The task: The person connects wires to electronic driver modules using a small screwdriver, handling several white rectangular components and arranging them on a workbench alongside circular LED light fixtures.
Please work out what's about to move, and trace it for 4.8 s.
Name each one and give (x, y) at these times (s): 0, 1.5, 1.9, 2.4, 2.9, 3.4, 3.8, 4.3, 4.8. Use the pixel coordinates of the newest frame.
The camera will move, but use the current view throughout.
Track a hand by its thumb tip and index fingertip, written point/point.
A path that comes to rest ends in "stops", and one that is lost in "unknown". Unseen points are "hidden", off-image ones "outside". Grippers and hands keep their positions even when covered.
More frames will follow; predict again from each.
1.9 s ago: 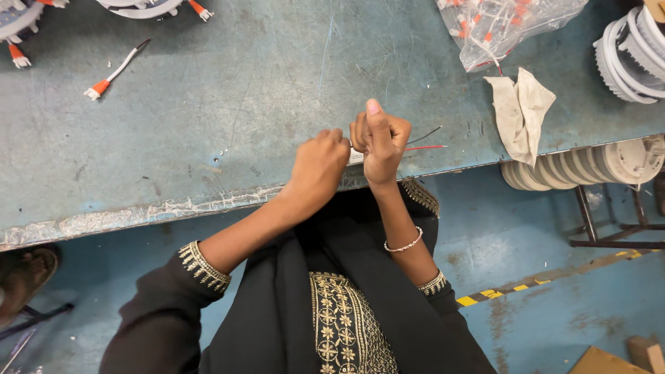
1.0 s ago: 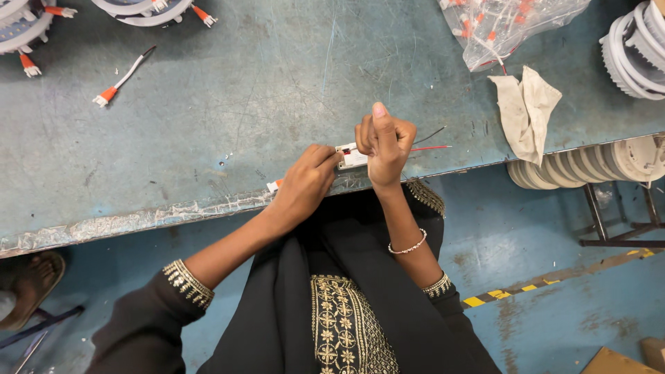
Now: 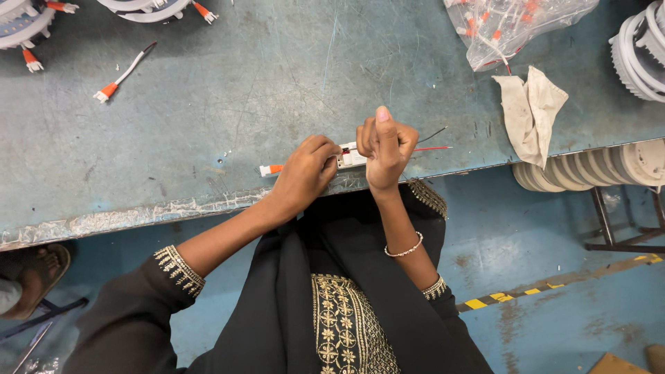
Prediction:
green-handled screwdriver: (362, 148) (366, 158) (385, 176) (389, 183) (389, 172) (360, 79) outside outside outside
white driver module: (355, 155) (354, 151) (360, 145) (366, 150) (366, 143) (365, 82) outside outside outside
white cable with orange connector: (291, 166) (278, 195) hidden hidden hidden (268, 64) outside outside outside
left hand: (336, 160)/(337, 153) (340, 177)/(345, 165) (338, 170)/(336, 160) (346, 170)/(341, 164) (341, 160)/(334, 152) (254, 64)/(255, 56) outside outside outside
right hand: (386, 113)/(384, 152) (387, 120)/(386, 159) (366, 184)/(364, 147) (371, 180)/(372, 154) (367, 171)/(371, 143) (326, 99)/(336, 63) outside outside outside

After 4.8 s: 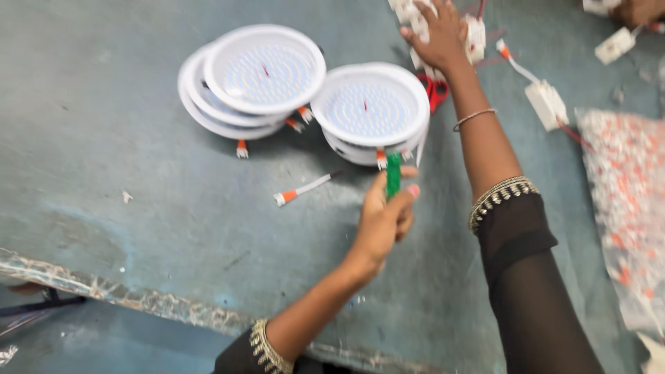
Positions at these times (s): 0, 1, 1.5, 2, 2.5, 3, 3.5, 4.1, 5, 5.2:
green-handled screwdriver: (394, 179) (407, 211) (436, 237) outside outside hidden hidden outside outside outside
white driver module: hidden (509, 203) (500, 331) (491, 340) stops
white driver module: hidden (490, 200) (488, 337) (502, 347) (516, 357) stops
white driver module: hidden (484, 174) (534, 306) (522, 309) (512, 311) stops
white driver module: hidden (506, 149) (525, 273) (528, 292) stops
white driver module: hidden (487, 128) (508, 248) (512, 258) stops
left hand: (414, 191)/(415, 175) (424, 233)/(428, 221) (450, 259)/(446, 247) outside outside outside outside outside outside outside
right hand: (387, 21)/outside (471, 152)/(475, 126) (492, 305)/(511, 278) outside outside outside outside outside outside outside

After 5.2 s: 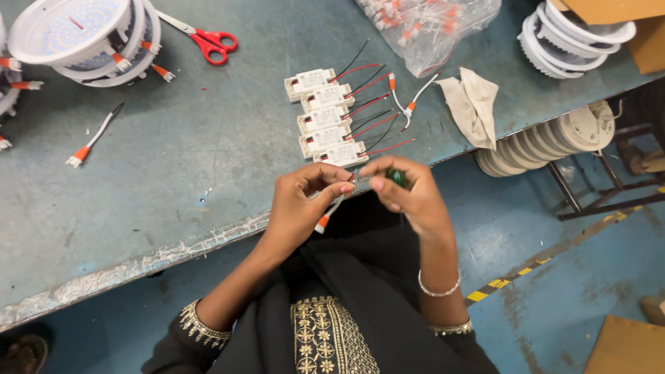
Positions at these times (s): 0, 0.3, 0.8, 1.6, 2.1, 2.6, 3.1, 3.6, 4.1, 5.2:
green-handled screwdriver: (397, 181) (379, 184) (354, 190) (333, 175) (321, 165) (315, 162) (317, 163) (323, 165) (313, 166) (320, 168)
white driver module: (341, 156) (341, 156) (341, 156) (344, 170) (338, 172) stops
white cable with orange connector: (332, 210) (332, 211) (314, 199) (300, 191) (293, 187) (292, 184) (294, 184) (290, 187) (288, 186) (273, 209)
left hand: (347, 187)/(347, 180) (344, 188)/(345, 185) (323, 176)/(328, 172) (305, 172)/(304, 173) (305, 175)/(301, 173) (304, 173)/(300, 171) (308, 176)/(303, 173) (306, 178)/(302, 174) (305, 177)/(299, 173) (308, 181)/(304, 173)
right hand: (373, 180)/(365, 174) (355, 182)/(353, 177) (341, 176)/(345, 181) (356, 140)/(352, 154) (350, 127)/(352, 164) (333, 128)/(340, 161) (338, 129)/(344, 161) (352, 127)/(352, 161) (332, 133)/(341, 165) (334, 130)/(345, 162)

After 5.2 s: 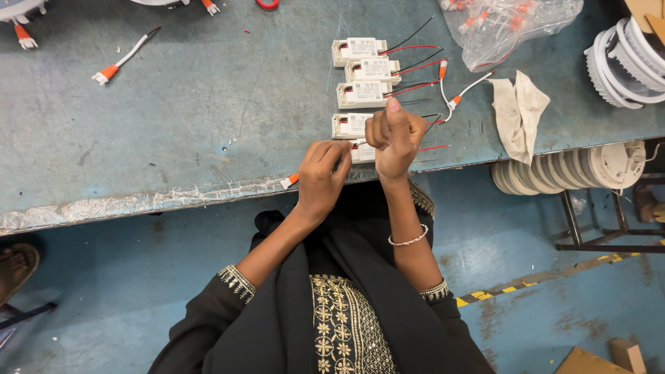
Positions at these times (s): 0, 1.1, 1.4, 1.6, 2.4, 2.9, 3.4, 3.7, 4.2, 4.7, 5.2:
green-handled screwdriver: (369, 141) (378, 140) (380, 139) (380, 139) (382, 138) (406, 153) (411, 167) (397, 166) outside (481, 0) (472, 116)
white driver module: (367, 152) (373, 151) (373, 151) (373, 151) (373, 151) (378, 153) (378, 158) (366, 157) outside outside outside
white cable with orange connector: (306, 173) (313, 175) (313, 175) (336, 160) (310, 149) (311, 160) (305, 163) (285, 160) outside outside outside
left hand: (348, 153)/(347, 143) (355, 151)/(356, 141) (356, 153)/(358, 144) (354, 152)/(352, 144) (357, 143)/(351, 145) (353, 150)/(354, 144) (356, 159)/(352, 154) (329, 165)/(334, 151) (306, 159)/(293, 133) (321, 156)/(318, 136) (325, 156)/(324, 139)
right hand: (397, 104)/(396, 141) (408, 103)/(406, 140) (410, 103)/(407, 141) (412, 103)/(407, 141) (412, 101)/(408, 138) (382, 165)/(388, 142) (397, 172)/(392, 143) (381, 173)/(378, 142) (342, 3)/outside outside (461, 113)/(482, 99)

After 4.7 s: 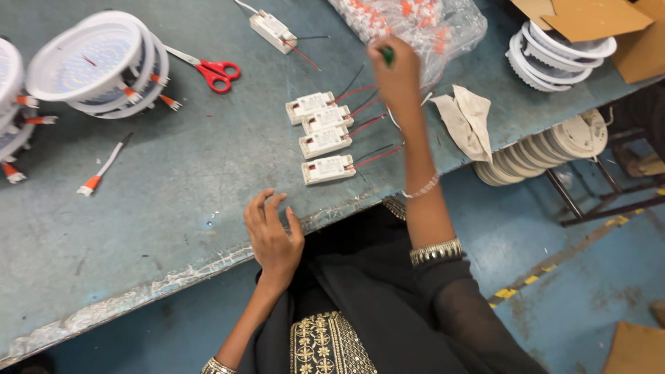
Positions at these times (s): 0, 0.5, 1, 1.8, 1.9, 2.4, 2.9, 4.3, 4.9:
green-handled screwdriver: (387, 54) (417, 140) (505, 119) (443, 157) (427, 189) (401, 205) (390, 204) (338, 179) (345, 203)
white driver module: (328, 169) (328, 169) (328, 169) (328, 169) (328, 169) (328, 169) (328, 169) (323, 173) (325, 189)
white cable with orange connector: (393, 117) (394, 117) (464, 101) (439, 79) stops
white cable with orange connector: (426, 99) (426, 99) (426, 99) (423, 133) (400, 166) (349, 227) (342, 238) hidden (312, 200)
left hand: (290, 212)/(282, 196) (294, 211)/(289, 197) (299, 211)/(294, 197) (309, 204)/(313, 193) (327, 193)/(331, 181) (357, 199)/(362, 192) (358, 208)/(360, 204) (296, 191)/(297, 192) (309, 200)/(310, 198)
right hand: (372, 52)/(374, 52) (407, 139)/(420, 124) (488, 114)/(491, 115) (426, 155)/(422, 158) (412, 192)/(407, 191) (374, 205)/(374, 193) (368, 198)/(368, 195) (318, 179)/(323, 162) (318, 198)/(320, 195)

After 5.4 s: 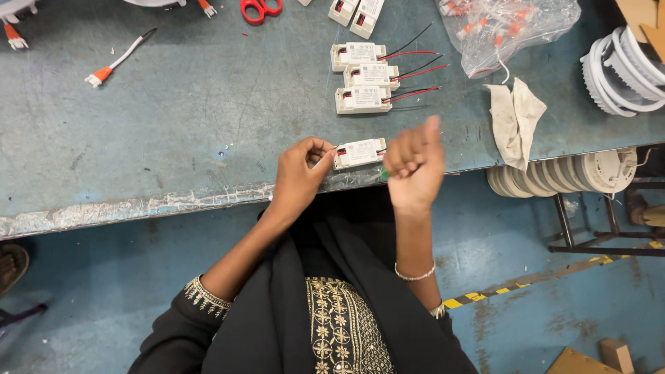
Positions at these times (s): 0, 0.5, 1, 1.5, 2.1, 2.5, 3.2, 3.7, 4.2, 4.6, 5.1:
green-handled screwdriver: (388, 171) (357, 145) (350, 143) (352, 144) (355, 148) (349, 147) (351, 145) (358, 145) (361, 144) stops
white driver module: (359, 154) (348, 152) (344, 150) (346, 150) (347, 155) (345, 154) (347, 157) (354, 156) (358, 155) (361, 155) (364, 156)
white cable with orange connector: (324, 156) (315, 164) (312, 163) (315, 163) (312, 163) (313, 164) (290, 184) (293, 183) (296, 182) stops
right hand: (434, 124)/(421, 157) (400, 104)/(387, 144) (379, 105)/(375, 144) (381, 103)/(379, 141) (392, 111)/(385, 149) (374, 108)/(372, 146) (377, 102)/(377, 140) (381, 99)/(381, 137) (384, 98)/(384, 136) (386, 100)/(385, 137) (390, 100)/(388, 137)

